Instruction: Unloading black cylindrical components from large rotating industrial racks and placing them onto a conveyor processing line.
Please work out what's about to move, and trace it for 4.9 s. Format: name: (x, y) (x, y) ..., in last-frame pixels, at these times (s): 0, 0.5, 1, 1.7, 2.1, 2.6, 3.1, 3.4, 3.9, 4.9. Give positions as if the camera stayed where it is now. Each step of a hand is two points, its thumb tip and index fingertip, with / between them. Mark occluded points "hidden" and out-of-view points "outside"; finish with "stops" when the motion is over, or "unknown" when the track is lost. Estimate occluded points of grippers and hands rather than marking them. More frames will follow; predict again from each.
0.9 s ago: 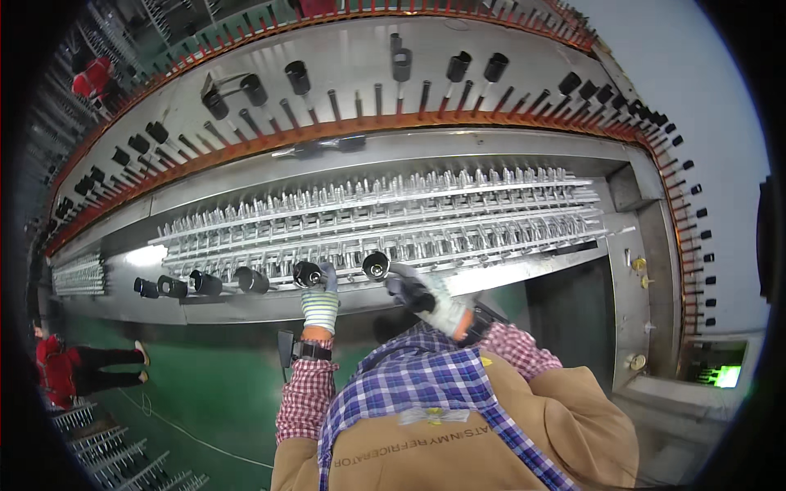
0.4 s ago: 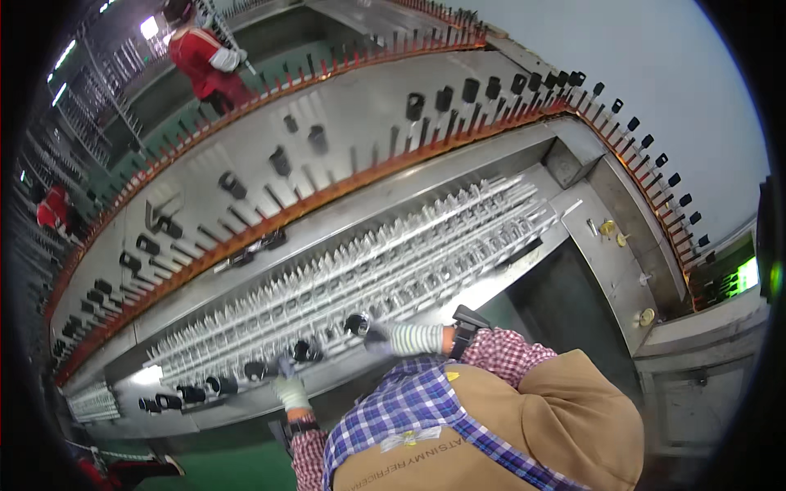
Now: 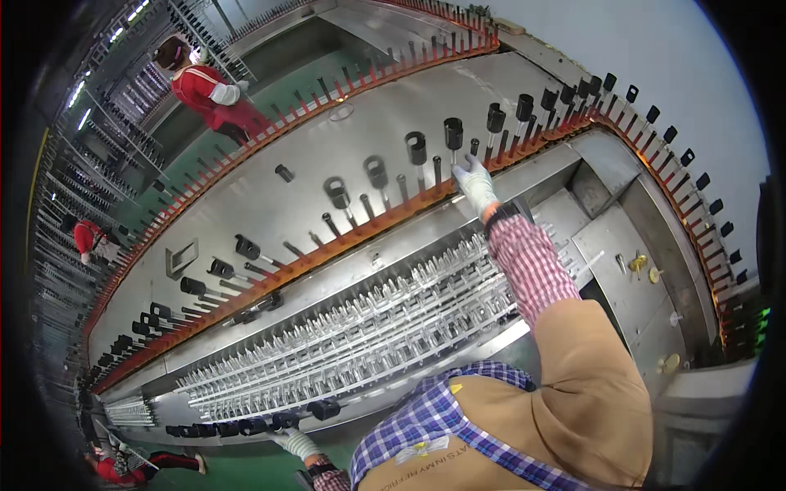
long metal rack rod with black cylinders: (295, 420) (322, 419) (335, 411) (342, 370) (343, 363) (343, 375) (377, 382) (399, 364) (397, 338) (379, 330)
black cylindrical component: (285, 421) (279, 426) (279, 422) (292, 378) (285, 377) (275, 387) (283, 387) (295, 354) (272, 321) (259, 324)
black cylindrical component: (324, 409) (313, 424) (318, 417) (336, 362) (322, 364) (303, 382) (308, 388) (320, 360) (300, 327) (285, 325)
black cylindrical component: (453, 133) (557, 143) (518, 171) (395, 342) (371, 346) (335, 377) (333, 389) (344, 367) (335, 335) (314, 326)
black cylindrical component: hidden (545, 103) (506, 144) (429, 367) (430, 335) (388, 366) (383, 381) (401, 357) (397, 330) (364, 330)
black cylindrical component: hidden hidden hidden hidden hidden (550, 121) (629, 148) (628, 149) (478, 297) (399, 327)
black cylindrical component: hidden hidden hidden hidden hidden hidden (624, 121) (633, 132) (502, 329) (458, 326)
left hand: (285, 424)/(271, 429) (323, 421)/(304, 424) (319, 406)/(316, 397) (336, 378)/(323, 367) (330, 373)/(314, 365) (322, 388)/(308, 391) (390, 382)/(370, 384) (405, 365)/(400, 361) (412, 332)/(408, 330) (386, 327)/(376, 324)
right hand: (454, 169)/(462, 165) (534, 132)/(532, 135) (491, 164)/(485, 163) (413, 344)/(409, 348) (423, 356)/(429, 339) (547, 153)/(551, 150) (619, 132)/(616, 135) (602, 140)/(607, 142) (492, 306)/(477, 315) (534, 337)/(523, 323)

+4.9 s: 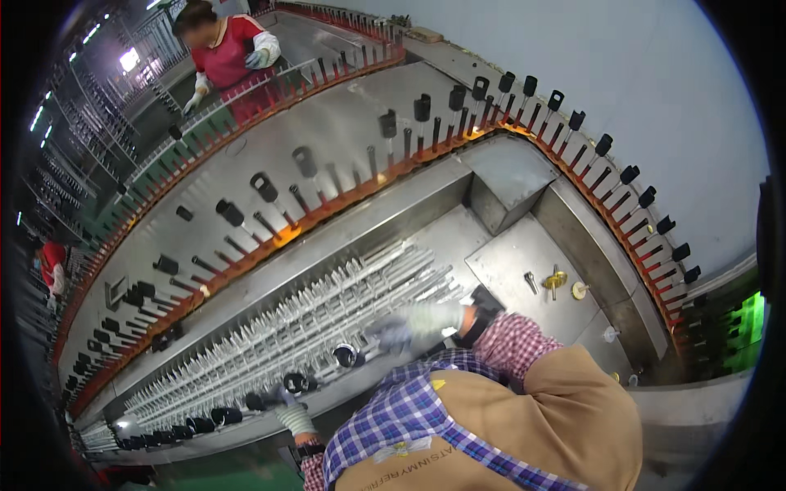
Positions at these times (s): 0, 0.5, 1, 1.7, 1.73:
long metal rack rod with black cylinders: (280, 394) (271, 422) (275, 400) (264, 387) (263, 386)
black cylindrical component: (181, 432) (175, 430) (170, 413) (161, 395) (161, 397)
black cylindrical component: (200, 425) (196, 430) (190, 411) (182, 393) (182, 394)
black cylindrical component: (226, 416) (221, 428) (218, 410) (208, 390) (207, 390)
black cylindrical component: (258, 400) (252, 425) (256, 404) (245, 386) (244, 386)
black cylindrical component: (296, 383) (292, 420) (301, 394) (296, 378) (294, 378)
black cylindrical component: (346, 356) (341, 405) (360, 378) (346, 373) (343, 371)
black cylindrical component: hidden (481, 120) (436, 340) (410, 360) (407, 357)
black cylindrical component: hidden hidden (416, 361) (449, 365) (447, 361)
left hand: (282, 389)/(277, 390) (271, 410)/(272, 404) (284, 398)/(273, 391) (198, 389)/(202, 378) (199, 389)/(202, 379)
right hand: (392, 335)/(379, 325) (473, 135)/(480, 138) (412, 376)/(409, 362) (415, 373)/(419, 373) (413, 374)/(419, 373)

